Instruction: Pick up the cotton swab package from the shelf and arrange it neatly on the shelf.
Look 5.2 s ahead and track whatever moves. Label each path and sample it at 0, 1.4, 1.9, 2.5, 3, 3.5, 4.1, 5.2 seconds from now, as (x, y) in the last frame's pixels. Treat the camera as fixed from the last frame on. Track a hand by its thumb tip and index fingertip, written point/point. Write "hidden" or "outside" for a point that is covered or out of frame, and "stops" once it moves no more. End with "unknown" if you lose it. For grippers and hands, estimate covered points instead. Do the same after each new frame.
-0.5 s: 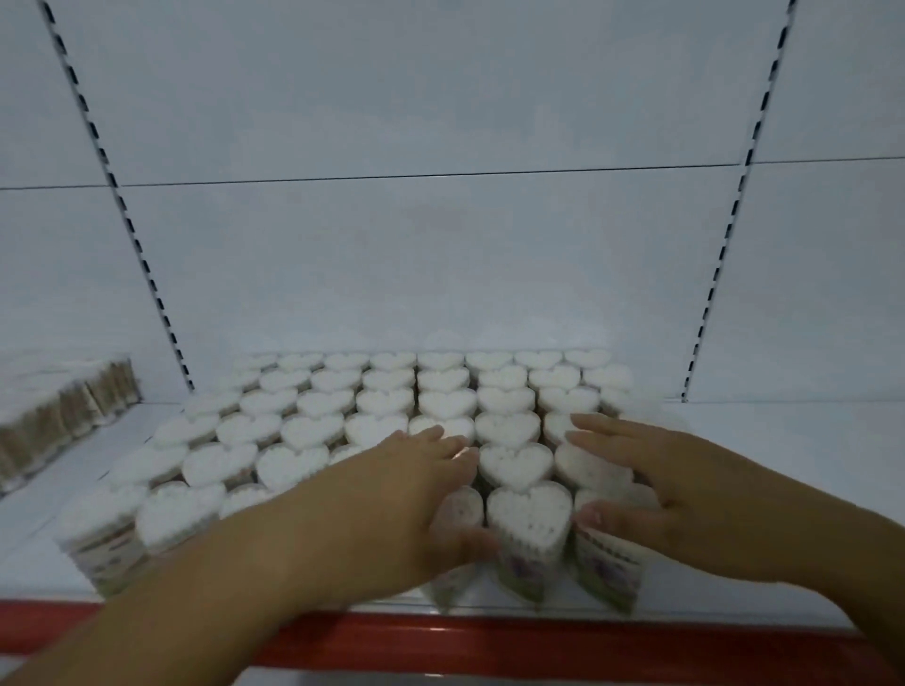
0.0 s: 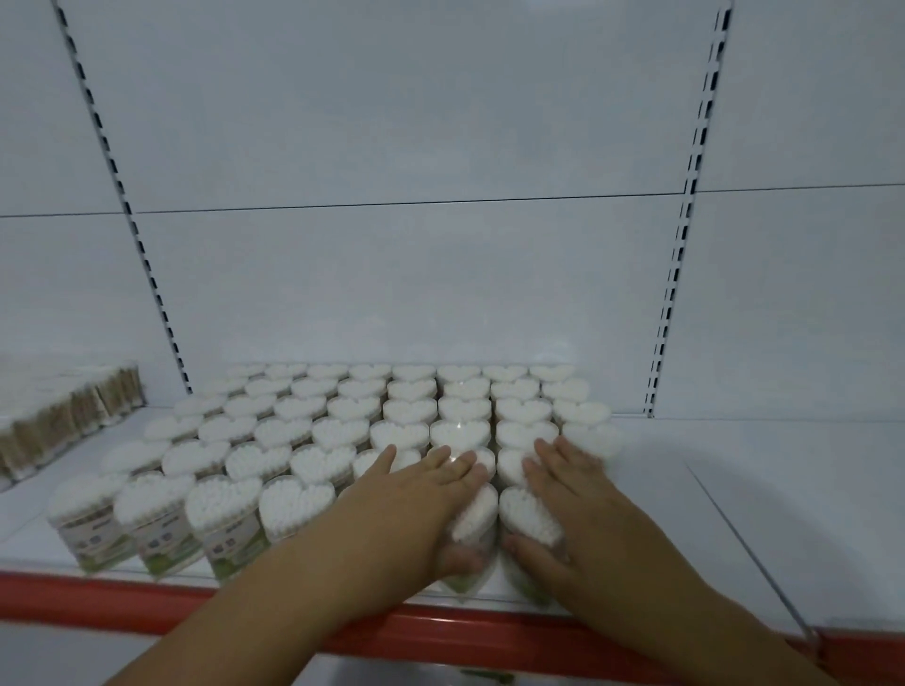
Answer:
heart-shaped cotton swab box: (533, 539) (544, 521) stops
left hand: (488, 549)/(498, 444) (557, 496)/(540, 417) (497, 391)/(488, 397) (488, 395)/(467, 405) (514, 398)/(506, 396) (470, 393)/(476, 388) (444, 373)/(454, 384) (423, 378)/(441, 362)
right hand: (513, 551)/(511, 432) (615, 483)/(637, 434) (514, 374)/(502, 358) (510, 383)/(516, 382) (549, 374)/(526, 375) (573, 364)/(571, 356) (531, 353)/(523, 349) (484, 387)/(477, 382)

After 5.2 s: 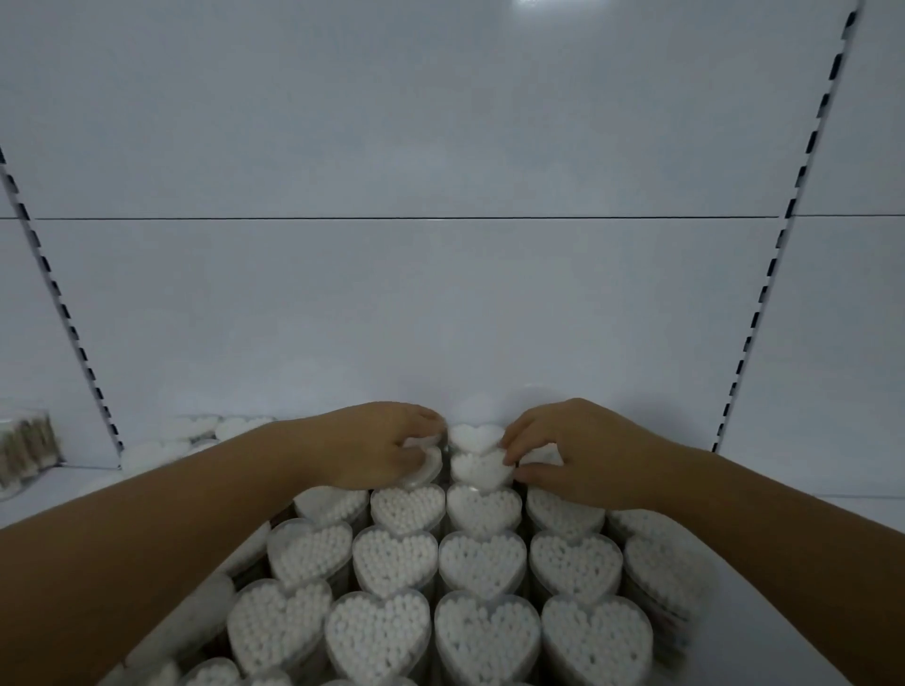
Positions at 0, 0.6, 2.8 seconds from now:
left hand: (426, 450)/(447, 421) (412, 469)/(428, 426) outside
right hand: (510, 469)/(499, 460) (523, 477)/(500, 447) outside/(338, 631)

